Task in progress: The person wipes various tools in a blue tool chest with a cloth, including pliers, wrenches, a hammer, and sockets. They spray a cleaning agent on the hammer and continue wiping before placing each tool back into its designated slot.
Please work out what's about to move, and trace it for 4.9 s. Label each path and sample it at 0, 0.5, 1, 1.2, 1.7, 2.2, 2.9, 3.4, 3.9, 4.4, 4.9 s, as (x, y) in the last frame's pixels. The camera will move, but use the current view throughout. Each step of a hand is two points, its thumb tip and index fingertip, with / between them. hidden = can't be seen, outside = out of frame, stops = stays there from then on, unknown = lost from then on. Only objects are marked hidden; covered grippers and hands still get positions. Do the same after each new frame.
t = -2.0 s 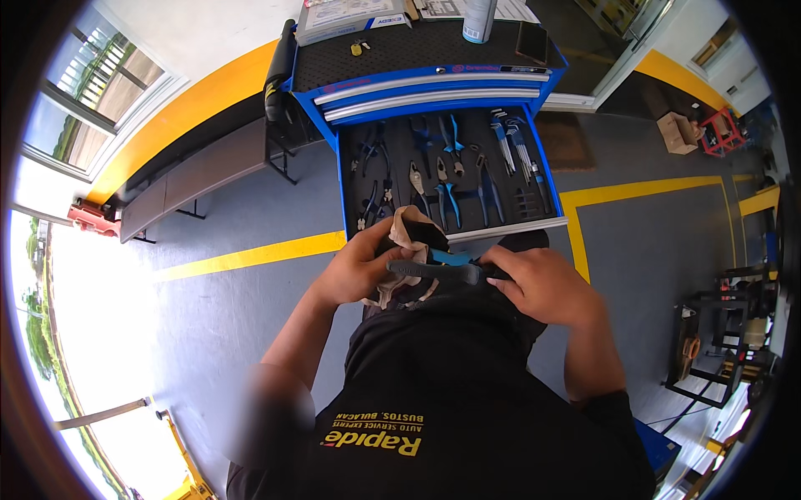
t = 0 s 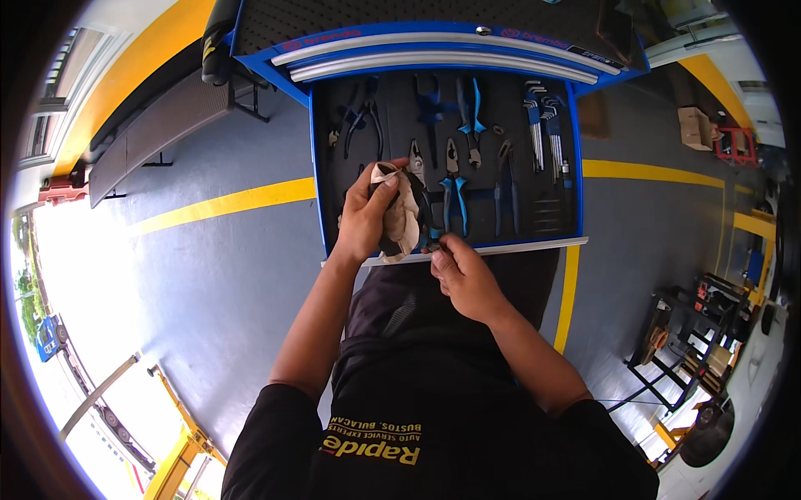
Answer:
beige and black cloth: (398, 215) (405, 194) (367, 195) (357, 206) (359, 210) (410, 174) (414, 180) (414, 194) (408, 189) (446, 182) (441, 112)
blue-handled pliers: (427, 225) (431, 199) (443, 172) (439, 115) (427, 115) (428, 114) (425, 116) (428, 122) (425, 123) (425, 103) (425, 103)
left hand: (388, 175)/(402, 166) (408, 172)/(401, 161) (364, 160)/(365, 164) (364, 178)/(346, 168) (366, 185)/(344, 174) (421, 155)/(395, 161) (436, 145)/(411, 146) (436, 157)/(415, 159) (425, 149)/(408, 155) (376, 188)/(367, 169) (338, 204)/(307, 174)
right hand: (432, 252)/(427, 251) (431, 238)/(431, 227) (456, 186)/(447, 191) (441, 132)/(433, 139) (430, 132)/(436, 143) (431, 134)/(452, 149) (415, 99)/(438, 102) (418, 109)/(434, 111) (419, 108)/(439, 108) (462, 169)/(464, 155) (431, 127)/(430, 99)

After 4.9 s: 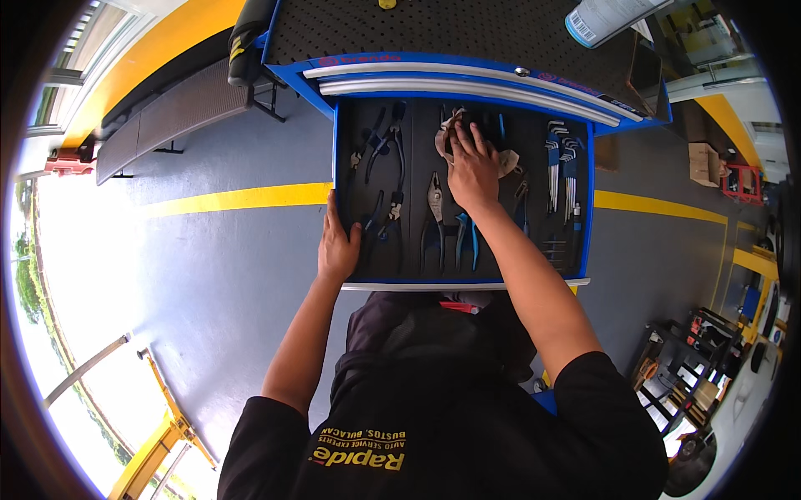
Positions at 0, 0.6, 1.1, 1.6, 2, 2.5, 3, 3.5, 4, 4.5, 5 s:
beige and black cloth: (466, 144) (489, 218) (446, 171) (449, 165) (398, 132) (359, 225) (376, 243) (482, 199) (519, 243) (563, 258) (532, 252)
blue drawer of pliers and hex keys: (463, 194) (463, 194) (463, 194) (463, 194) (463, 194) (463, 194) (463, 194) (471, 185) (474, 184) (481, 129) (473, 127)
left hand: (354, 225)/(326, 191) (354, 220)/(329, 187) (369, 232)/(373, 224) (343, 199)/(330, 185) (340, 198)/(331, 187) (312, 192)/(319, 179) (314, 189)/(319, 178) (392, 261)/(387, 260) (393, 256)/(388, 253) (393, 163)/(389, 162) (410, 136)/(419, 133)
right hand: (454, 157)/(456, 130) (498, 201)/(491, 199) (442, 188)/(446, 170) (458, 162)/(455, 154) (394, 157)/(391, 145) (367, 241)/(368, 231) (389, 236)/(384, 230) (468, 212)/(478, 204) (518, 234)/(515, 238) (586, 252)/(572, 245) (559, 242)/(540, 234)

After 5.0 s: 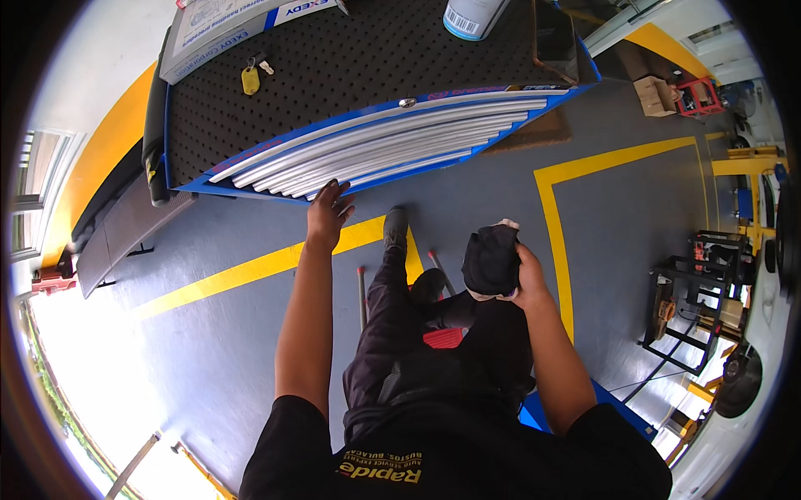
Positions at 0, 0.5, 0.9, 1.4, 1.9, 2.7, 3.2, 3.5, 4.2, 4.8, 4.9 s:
beige and black cloth: (491, 261) (516, 181) (420, 244) (517, 216) (537, 231) (387, 240) (409, 255) (490, 171) (401, 213) (488, 207) (501, 210)
blue drawer of hammers and screwdrivers: (394, 166) (390, 168) (409, 198) (409, 198) (409, 198) (409, 198) (409, 198) (413, 166) (401, 176) (420, 203) (415, 207)
left hand: (335, 190)/(345, 183) (339, 219)/(346, 211) (335, 297)/(345, 291) (350, 315)/(356, 309) (350, 330)/(355, 319) (366, 312)/(368, 302) (400, 234)/(410, 232) (490, 200)/(478, 168) (404, 226)/(403, 213) (511, 226)/(511, 213) (525, 226)/(526, 214)
right hand: (515, 242)/(493, 240) (518, 169)/(514, 166) (401, 253)/(409, 244) (512, 215)/(518, 212) (563, 217)/(555, 223) (406, 211)/(402, 215) (476, 190)/(475, 188) (508, 159)/(512, 159) (510, 173)/(511, 170) (526, 205)/(525, 207) (534, 208)/(531, 210)

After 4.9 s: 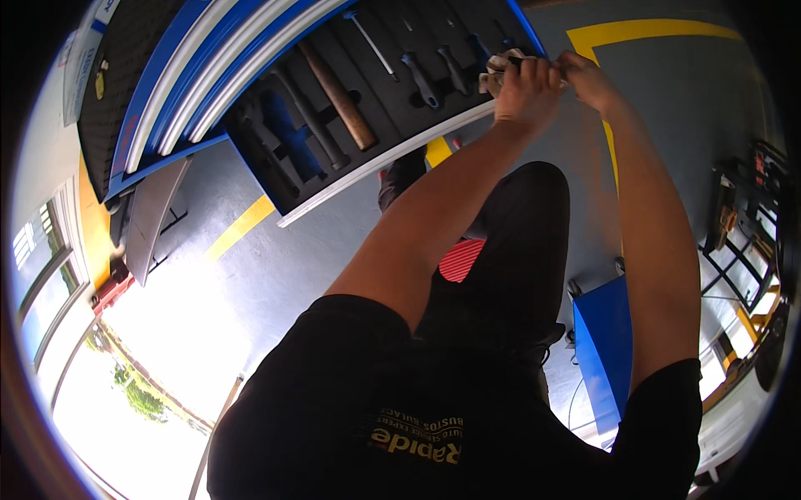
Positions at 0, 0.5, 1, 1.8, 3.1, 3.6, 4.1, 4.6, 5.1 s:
beige and black cloth: (503, 70) (382, 145) (296, 198) (310, 218) (315, 237) (298, 228) (310, 238) (313, 240) (299, 261)
blue drawer of hammers and screwdrivers: (369, 87) (372, 93) (372, 92) (378, 89) (382, 96) (386, 101) (385, 103) (391, 111) (381, 110)
left hand: (542, 90)/(540, 73) (406, 172)/(414, 141) (304, 222)/(306, 197) (297, 220)/(304, 208) (300, 242)/(303, 233) (295, 233)/(301, 232) (334, 251)/(327, 235) (321, 263)/(324, 249) (298, 263)/(291, 254)
right hand: (552, 65)/(549, 69) (553, 72)/(556, 71) (553, 69)/(558, 73) (554, 70)/(555, 63) (561, 86)/(565, 87) (568, 106)/(569, 107) (567, 110)/(571, 114) (567, 120)/(573, 123) (561, 120)/(567, 120)

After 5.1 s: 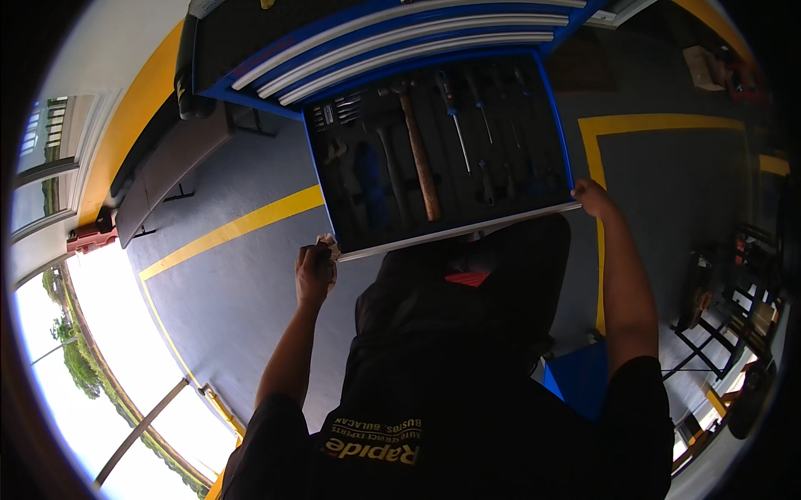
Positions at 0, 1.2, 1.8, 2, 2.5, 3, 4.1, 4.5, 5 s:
beige and black cloth: (327, 256) (506, 218) (488, 246) (490, 245) (475, 253) (464, 256) (495, 248) (515, 260) (507, 225)
left hand: (325, 258)/(322, 247) (363, 178)/(330, 166) (457, 188)/(426, 167) (461, 194)/(431, 175) (442, 189)/(414, 178) (340, 161)/(328, 169) (350, 189)/(336, 181) (352, 186)/(334, 179) (363, 211)/(359, 201)
right hand: (574, 191)/(578, 192) (525, 214)/(501, 204) (520, 235)/(493, 213) (524, 237)/(496, 213) (503, 242)/(477, 222) (489, 239)/(463, 212) (529, 231)/(503, 222) (554, 248)/(527, 233) (558, 211)/(513, 196)

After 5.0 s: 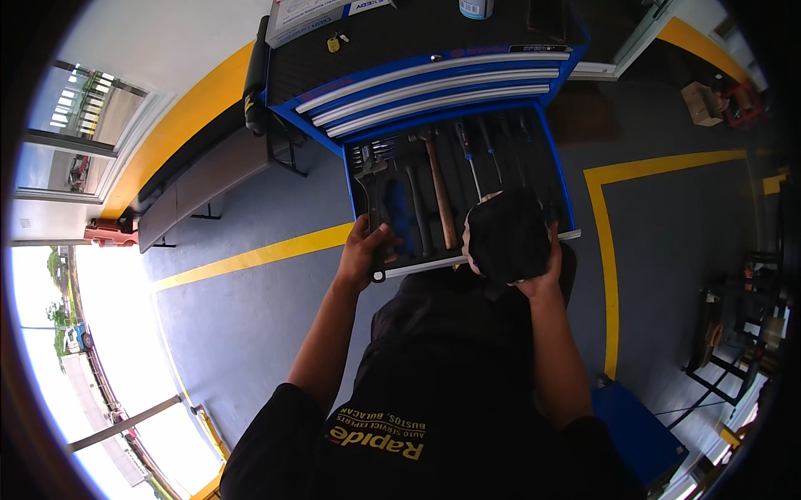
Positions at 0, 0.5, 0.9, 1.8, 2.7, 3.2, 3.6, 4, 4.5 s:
beige and black cloth: (507, 236) (485, 265) (472, 293) (584, 246) (529, 317) (470, 232) (460, 253) (451, 287) (453, 378)
adjustable wrench: (374, 206) (520, 238) (515, 273) (505, 330) (481, 368) (470, 291) (508, 258) (514, 266) (433, 318)
left hand: (388, 225)/(384, 219) (499, 309)/(502, 276) (485, 352)/(497, 313) (480, 364)/(497, 329) (433, 370)/(498, 365) (447, 295)/(484, 289) (470, 326)/(467, 280) (459, 322)/(451, 289) (385, 304)/(420, 236)
right hand: (549, 222)/(511, 211) (520, 245)/(500, 248) (495, 305)/(488, 307) (642, 222)/(597, 200) (602, 260)/(513, 257) (502, 196)/(463, 199) (583, 223)/(475, 204) (494, 292)/(453, 255) (530, 317)/(410, 329)

